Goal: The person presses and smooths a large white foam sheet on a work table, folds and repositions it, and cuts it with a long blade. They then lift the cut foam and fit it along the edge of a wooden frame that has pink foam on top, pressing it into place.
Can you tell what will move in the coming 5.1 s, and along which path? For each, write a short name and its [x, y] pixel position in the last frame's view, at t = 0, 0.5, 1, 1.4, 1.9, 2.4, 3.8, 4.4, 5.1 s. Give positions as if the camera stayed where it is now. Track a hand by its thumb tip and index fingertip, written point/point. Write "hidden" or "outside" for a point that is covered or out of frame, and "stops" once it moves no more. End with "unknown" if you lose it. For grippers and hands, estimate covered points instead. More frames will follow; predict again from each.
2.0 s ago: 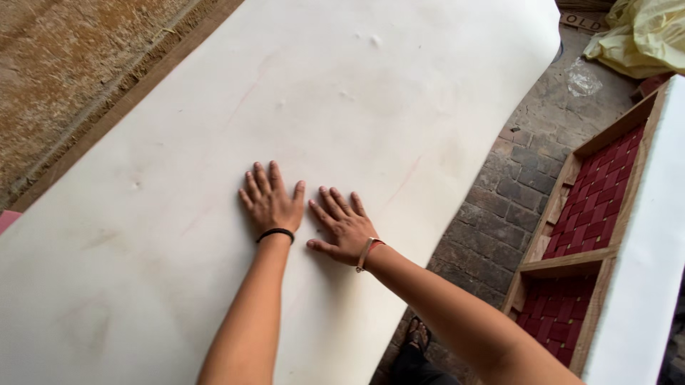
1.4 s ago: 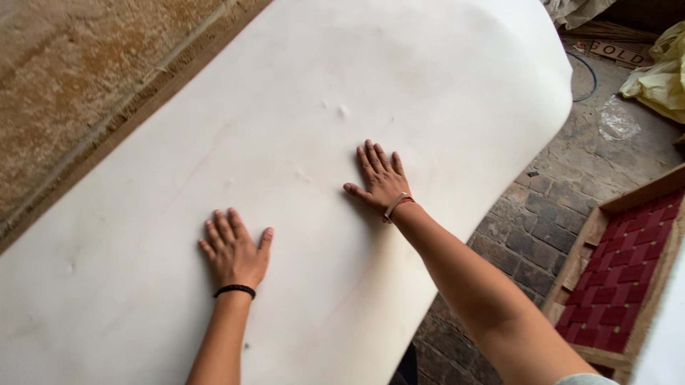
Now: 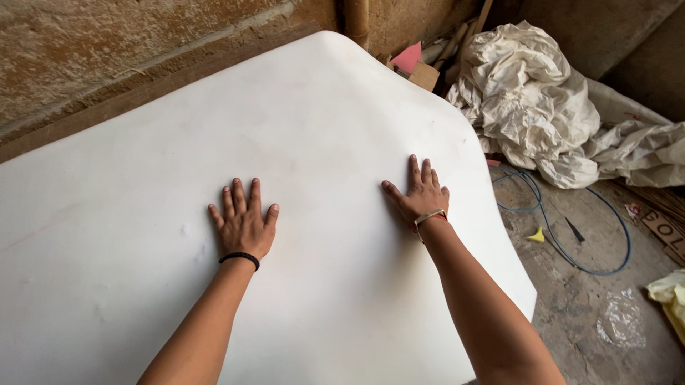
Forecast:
left hand: [276, 206]/[255, 179] [302, 107]/[284, 85] [293, 67]/[276, 53] [282, 69]/[262, 54] [179, 132]/[149, 125] [163, 107]/[135, 97] [25, 131]/[37, 128] outside outside
right hand: [382, 183]/[415, 154] [354, 170]/[366, 133] [332, 152]/[341, 115] [281, 62]/[284, 46] [267, 54]/[276, 41] [201, 96]/[201, 68] [51, 156]/[63, 136] [42, 149]/[49, 131] outside

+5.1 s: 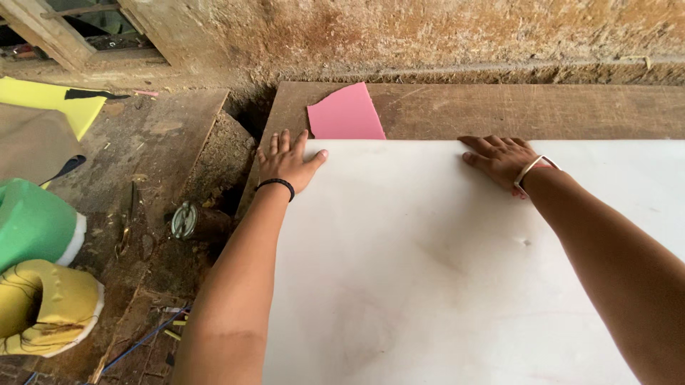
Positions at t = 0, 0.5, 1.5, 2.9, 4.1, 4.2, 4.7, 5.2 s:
left hand: [335, 151]/[310, 126] [336, 161]/[311, 141] outside outside outside outside outside outside
right hand: [457, 157]/[456, 132] [475, 241]/[494, 194] [435, 369]/[461, 309] outside outside outside outside outside

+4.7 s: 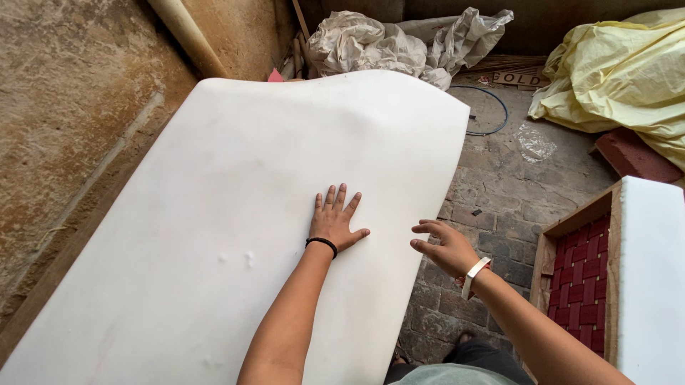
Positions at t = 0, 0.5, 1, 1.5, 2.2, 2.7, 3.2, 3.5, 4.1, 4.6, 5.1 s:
left hand: [368, 230]/[358, 193] [378, 168]/[360, 145] [301, 160]/[271, 153] [258, 110]/[231, 104] [287, 143]/[257, 146] [343, 230]/[321, 255] [369, 333]/[356, 343] [353, 368]/[342, 374] [272, 367]/[265, 370] [196, 333]/[191, 339] [195, 314]/[187, 310]
right hand: [410, 241]/[413, 230] [396, 140]/[391, 143] [314, 154]/[302, 135] [293, 137]/[280, 117] [270, 132]/[258, 114] [297, 186]/[266, 175] [314, 252]/[292, 249] [295, 240]/[272, 224] [219, 248]/[219, 250] [218, 248]/[199, 231] [220, 255]/[223, 253]

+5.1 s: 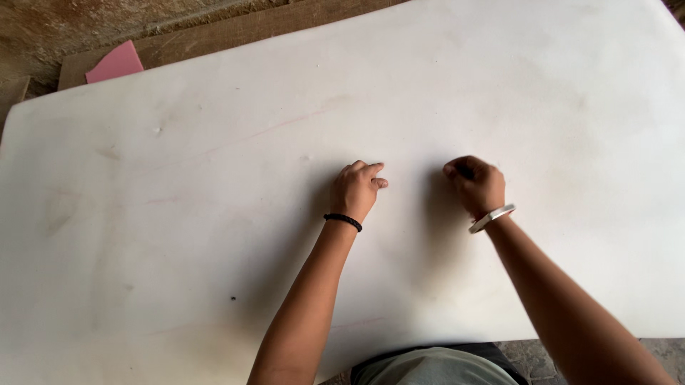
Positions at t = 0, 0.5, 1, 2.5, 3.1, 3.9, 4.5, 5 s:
left hand: [380, 179]/[379, 169] [301, 150]/[302, 152] [293, 180]/[289, 171] [155, 363]/[155, 357] outside outside outside outside
right hand: [447, 165]/[448, 165] [438, 164]/[442, 166] [435, 159]/[437, 160] [151, 360]/[164, 371] [68, 302]/[71, 310] outside outside outside

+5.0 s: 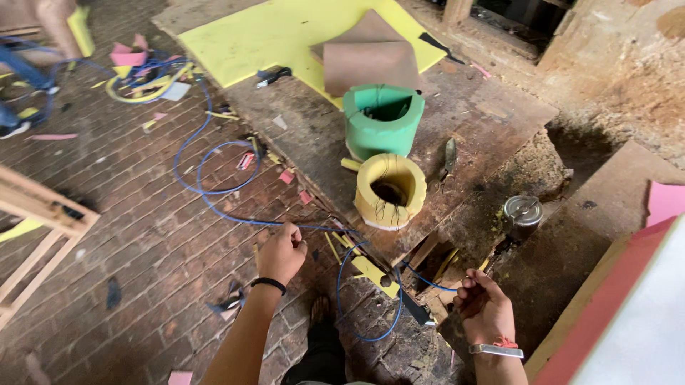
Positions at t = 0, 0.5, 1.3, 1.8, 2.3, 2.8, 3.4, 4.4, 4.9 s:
left hand: [309, 240]/[300, 237] [350, 182]/[353, 170] [372, 183]/[377, 159] [473, 334]/[511, 314] outside outside outside unknown
right hand: [483, 274]/[473, 275] [455, 230]/[445, 229] outside outside outside outside outside outside unknown

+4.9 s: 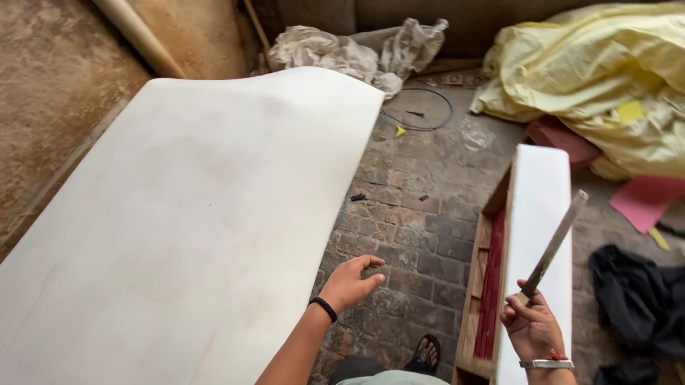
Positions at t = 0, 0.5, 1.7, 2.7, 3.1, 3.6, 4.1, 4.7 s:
long metal blade: [552, 248] [413, 91] [258, 18] [137, 27] [143, 47] [159, 54] [235, 71] [289, 88]
left hand: [383, 277]/[381, 263] [325, 151]/[318, 147] [256, 101]/[233, 103] [202, 109]/[180, 113] [203, 108]/[181, 111] [203, 107]/[181, 109] [208, 107]/[187, 108] [261, 115]/[240, 113]
right hand: [516, 297]/[520, 281] [416, 156]/[414, 151] [288, 73]/[284, 75] [167, 87]/[157, 83] [177, 100]/[167, 98] [201, 102]/[189, 102] [282, 108]/[268, 104] [328, 128]/[314, 124]

